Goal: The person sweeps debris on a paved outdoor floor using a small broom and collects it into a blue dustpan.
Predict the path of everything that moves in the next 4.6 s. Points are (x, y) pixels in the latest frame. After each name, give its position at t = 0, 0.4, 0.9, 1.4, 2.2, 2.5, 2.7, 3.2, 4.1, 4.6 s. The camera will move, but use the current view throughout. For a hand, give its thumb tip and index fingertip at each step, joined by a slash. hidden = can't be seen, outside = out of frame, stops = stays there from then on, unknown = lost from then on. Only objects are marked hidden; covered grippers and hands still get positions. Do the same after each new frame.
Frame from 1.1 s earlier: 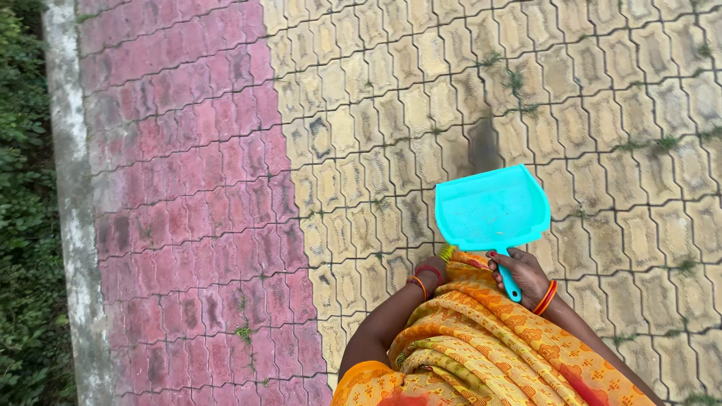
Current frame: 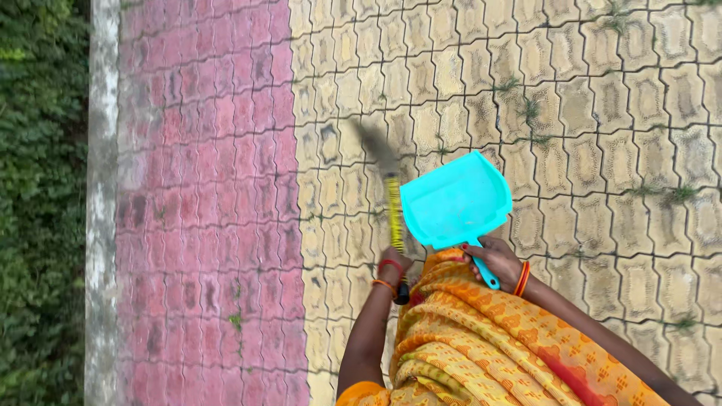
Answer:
small broom with yellow handle: (393, 201) (455, 256) (364, 176) (426, 239) (328, 213) (372, 209) (418, 238) (368, 203) (384, 227) (306, 207)
blue plastic dustpan: (457, 206) (458, 200) (452, 195) (453, 194) (444, 190) (443, 189) (442, 190) (425, 179) (404, 173) (404, 187)
left hand: (410, 259)/(400, 256) (446, 271)/(439, 270) (385, 238)/(371, 245) (425, 273)/(414, 261) (368, 258)/(364, 262) (397, 268)/(391, 267) (431, 278)/(416, 270) (381, 273)/(370, 275) (392, 250)/(382, 251) (340, 243)/(336, 248)
right hand: (465, 245)/(465, 252) (467, 241)/(466, 245) (463, 236)/(464, 237) (465, 232)/(464, 237) (459, 228)/(460, 232) (459, 227)/(460, 229) (458, 227)/(458, 227) (440, 219)/(441, 220) (419, 208)/(419, 210) (420, 220)/(425, 223)

